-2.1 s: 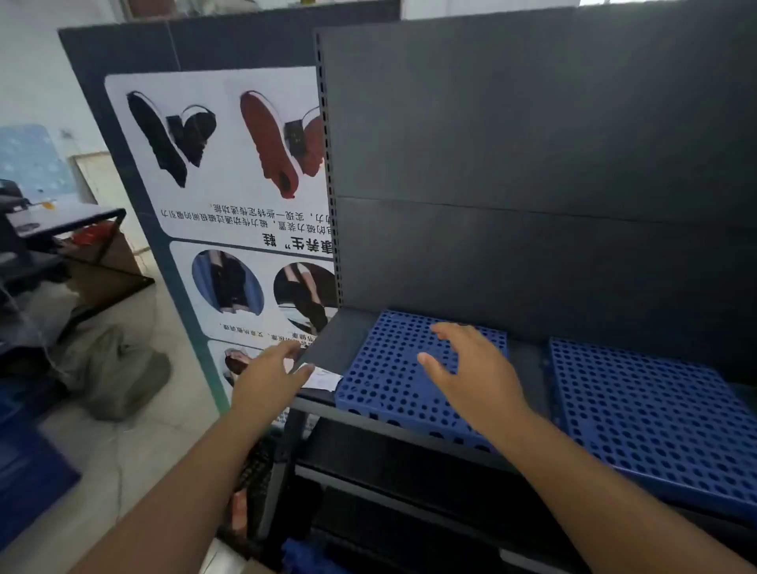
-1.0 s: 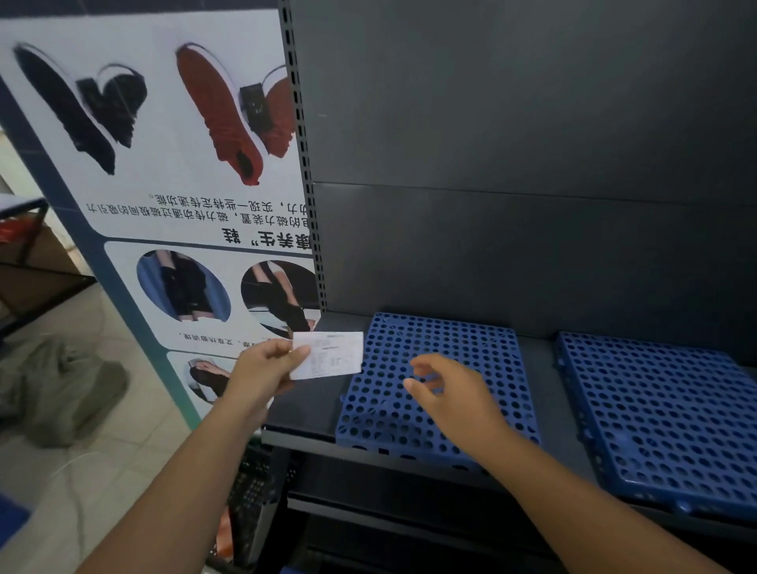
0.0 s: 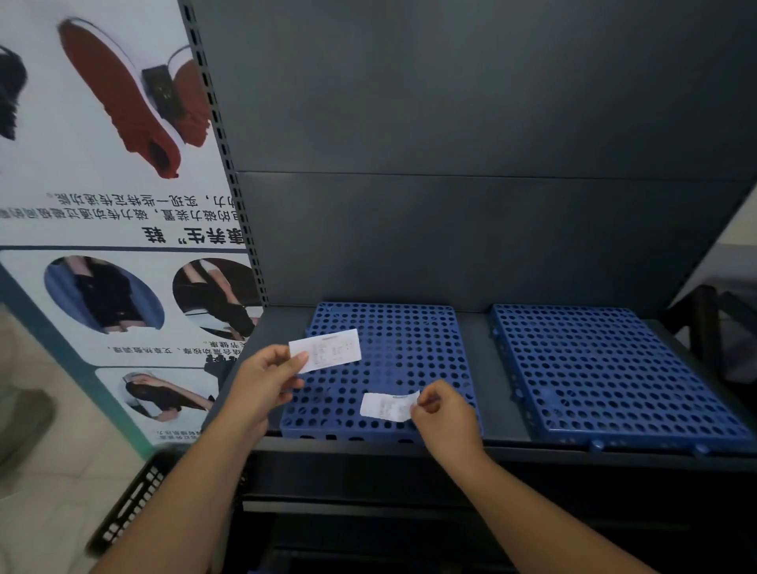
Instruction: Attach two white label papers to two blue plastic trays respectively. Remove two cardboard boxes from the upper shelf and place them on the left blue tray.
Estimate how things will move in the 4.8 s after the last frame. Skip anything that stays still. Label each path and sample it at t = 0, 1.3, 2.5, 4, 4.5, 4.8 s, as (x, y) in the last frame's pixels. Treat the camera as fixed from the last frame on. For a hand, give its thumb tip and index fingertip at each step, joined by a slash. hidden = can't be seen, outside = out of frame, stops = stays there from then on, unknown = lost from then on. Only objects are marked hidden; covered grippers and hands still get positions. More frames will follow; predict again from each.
white label paper: (388, 406) (373, 411) stops
white label paper: (325, 350) (515, 363) (644, 416) hidden hidden hidden
left hand: (304, 355)/(306, 357) (493, 359)/(484, 370) (603, 398)/(594, 408) unknown
right hand: (418, 406)/(420, 407) (554, 361)/(550, 366) (680, 406)/(685, 412) unknown

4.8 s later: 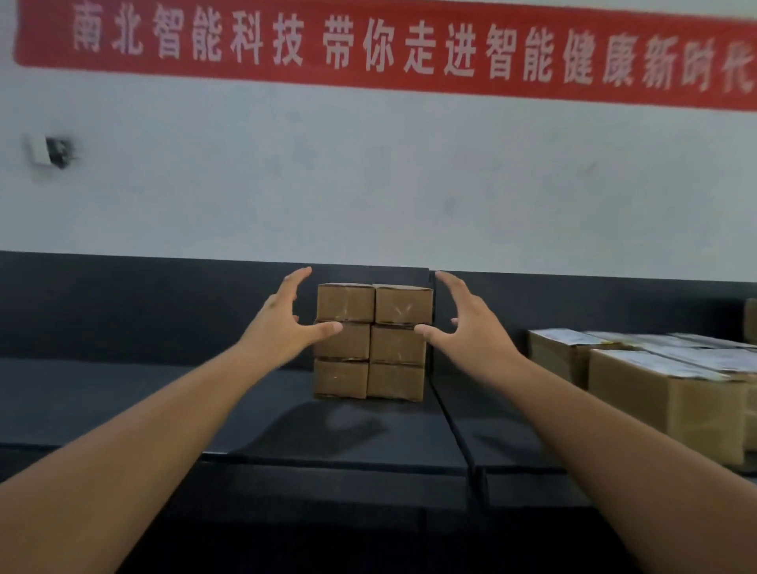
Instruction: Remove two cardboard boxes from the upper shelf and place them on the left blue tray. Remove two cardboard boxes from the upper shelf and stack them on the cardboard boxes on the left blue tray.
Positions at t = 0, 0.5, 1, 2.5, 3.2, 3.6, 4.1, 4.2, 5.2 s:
small flat cardboard box: (345, 303) (348, 301) (311, 300) hidden hidden hidden hidden hidden hidden
left hand: (342, 323)/(307, 265) (349, 320)/(339, 277) (319, 356)/(291, 278) unknown
right hand: (416, 322)/(439, 269) (399, 310)/(408, 284) (391, 330)/(405, 279) unknown

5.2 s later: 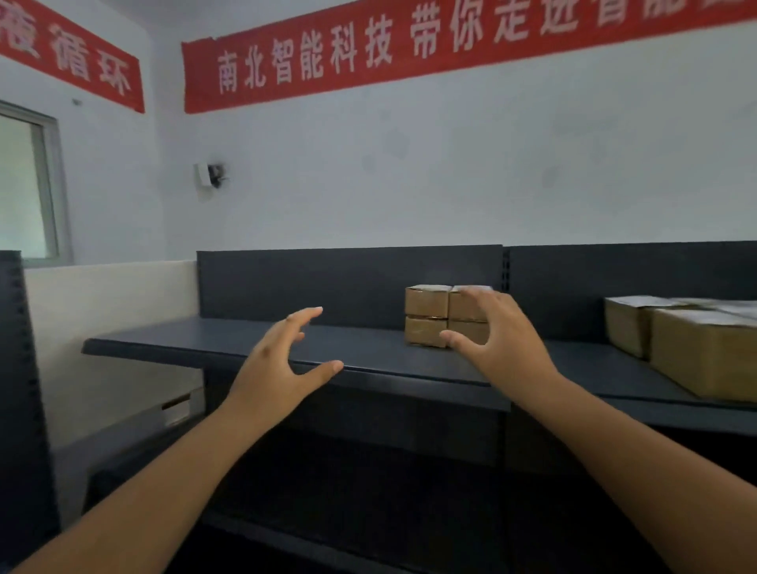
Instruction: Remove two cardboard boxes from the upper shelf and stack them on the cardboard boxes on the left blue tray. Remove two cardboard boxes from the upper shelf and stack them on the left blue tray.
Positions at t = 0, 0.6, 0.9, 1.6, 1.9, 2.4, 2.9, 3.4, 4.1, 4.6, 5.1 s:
small flat cardboard box: (427, 301) (427, 301) (425, 300) (381, 290) (248, 329) outside hidden hidden hidden hidden hidden
small flat cardboard box: (466, 303) (466, 303) (467, 300) (432, 286) (314, 313) outside outside hidden hidden hidden hidden
left hand: (340, 366)/(323, 309) (423, 321)/(402, 272) (426, 315)/(419, 285) (374, 312)/(366, 283) (240, 359)/(223, 321) outside unknown
right hand: (443, 333)/(457, 287) (475, 308)/(488, 273) (471, 312)/(478, 289) (436, 305)/(437, 277) (323, 338)/(320, 304) outside outside outside outside outside (180, 358)/(206, 300)

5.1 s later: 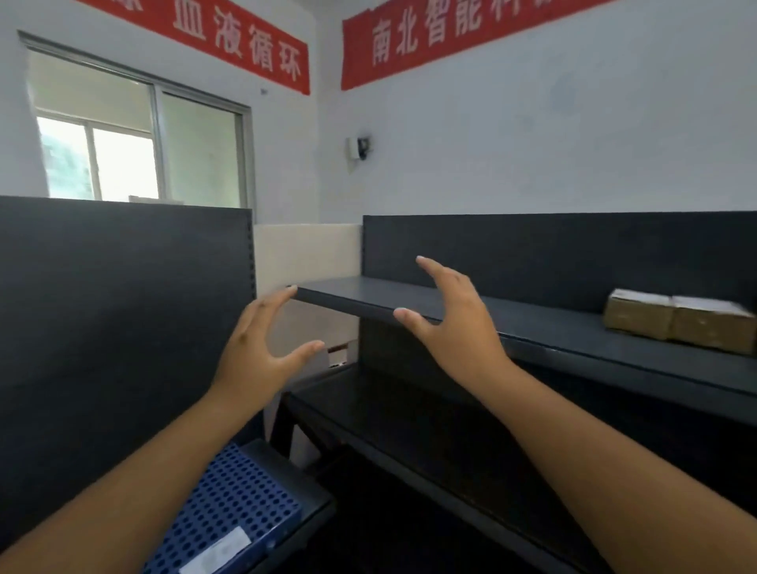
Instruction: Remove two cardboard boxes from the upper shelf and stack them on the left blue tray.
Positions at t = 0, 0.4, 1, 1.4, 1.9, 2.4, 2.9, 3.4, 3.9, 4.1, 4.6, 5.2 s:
small flat cardboard box: (640, 312) (640, 312) (640, 312) (635, 309) (642, 278) (474, 284) outside outside outside outside outside outside
small flat cardboard box: (713, 323) (713, 323) (713, 323) (706, 315) (728, 282) (570, 279) (189, 348) outside outside outside outside outside
left hand: (318, 343)/(297, 287) (535, 318)/(514, 259) (635, 311)/(620, 258) (630, 327)/(624, 298) (632, 302)/(630, 272) (462, 322)/(465, 288) (6, 448)/outside outside outside outside outside outside
right hand: (399, 308)/(421, 254) (667, 293)/(696, 236) (746, 315)/outside (712, 337)/(717, 305) (725, 307)/(735, 273) (574, 310)/(574, 272) (205, 383)/(206, 338) outside outside outside outside outside

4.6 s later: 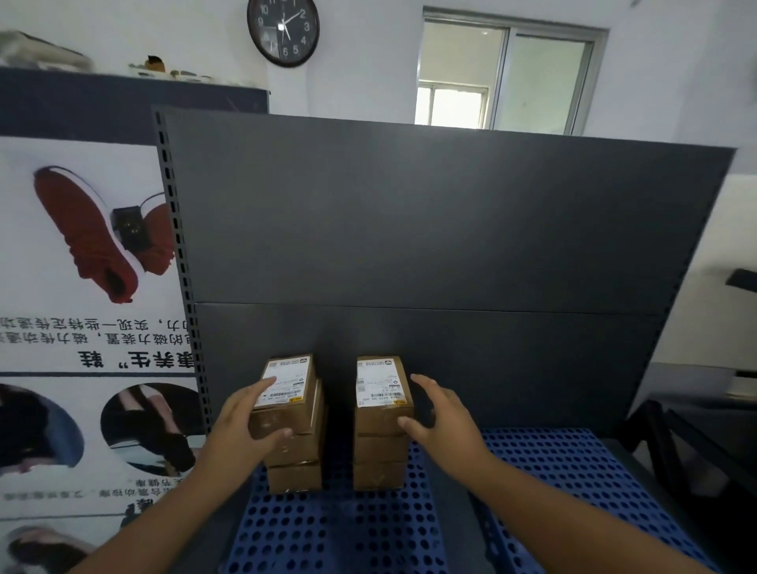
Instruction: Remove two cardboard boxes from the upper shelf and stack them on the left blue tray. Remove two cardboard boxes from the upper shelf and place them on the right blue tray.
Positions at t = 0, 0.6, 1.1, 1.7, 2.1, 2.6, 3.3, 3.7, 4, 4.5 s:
left hand: (291, 431)/(273, 377) (349, 398)/(339, 341) (672, 425)/(654, 334) unknown
right hand: (401, 415)/(413, 370) (477, 406)/(494, 355) outside unknown

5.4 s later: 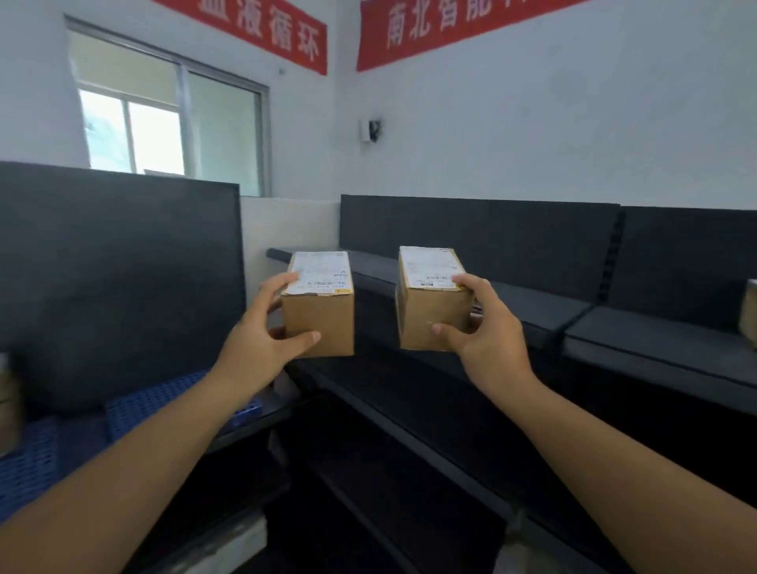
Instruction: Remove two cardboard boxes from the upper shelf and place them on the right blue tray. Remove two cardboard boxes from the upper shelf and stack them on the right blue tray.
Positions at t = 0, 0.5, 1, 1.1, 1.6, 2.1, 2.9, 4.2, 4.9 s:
tall cardboard box: (319, 303) (72, 325) (127, 350) (142, 354) (158, 372) (154, 369) (155, 338) hidden hidden
tall cardboard box: (432, 298) (200, 307) (206, 329) (211, 333) (209, 358) (203, 358) (198, 335) hidden hidden
left hand: (319, 336)/(301, 275) (79, 356)/(53, 301) (130, 376)/(111, 339) (143, 378)/(127, 345) (161, 393)/(146, 365) (156, 394)/(143, 363) (195, 337)/(189, 308) outside outside
right hand: (434, 329)/(451, 278) (211, 334)/(224, 291) (213, 350)/(218, 319) (215, 352)/(220, 324) (213, 373)/(214, 351) (209, 377)/(208, 352) (244, 324)/(252, 305) outside outside

